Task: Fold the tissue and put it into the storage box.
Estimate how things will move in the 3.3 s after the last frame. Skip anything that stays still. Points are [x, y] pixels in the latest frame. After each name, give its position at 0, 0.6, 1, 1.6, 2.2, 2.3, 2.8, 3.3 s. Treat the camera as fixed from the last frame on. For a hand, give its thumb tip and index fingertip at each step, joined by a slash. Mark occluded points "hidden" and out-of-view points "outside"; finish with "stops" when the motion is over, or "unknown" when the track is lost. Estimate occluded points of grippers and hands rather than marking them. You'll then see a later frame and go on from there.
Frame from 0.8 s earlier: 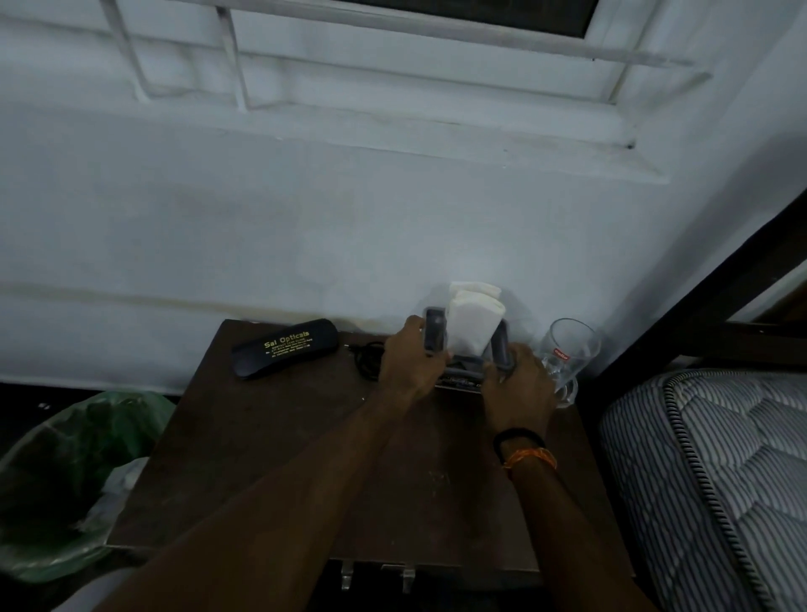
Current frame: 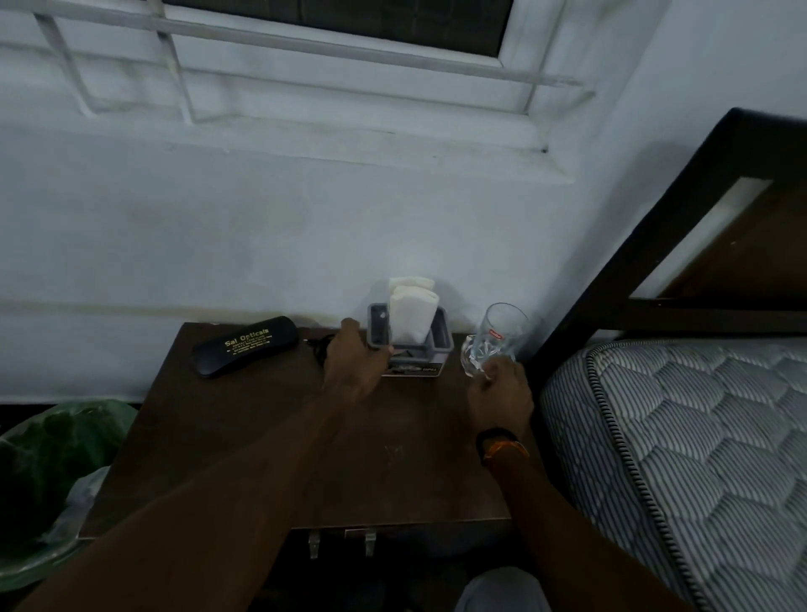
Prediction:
left hand: [393, 346]/[366, 333] [393, 341]/[375, 337] [395, 343]/[379, 341] [243, 367]/[224, 327] [221, 363]/[225, 327] [218, 363]/[224, 327] [213, 361]/[218, 326] [211, 361]/[218, 326]
right hand: [484, 377]/[485, 369] [465, 360]/[494, 353] [465, 363]/[493, 356] [356, 381]/[355, 380] [318, 362]/[337, 340] [318, 364]/[335, 341] [324, 365]/[322, 338] [328, 362]/[327, 330]

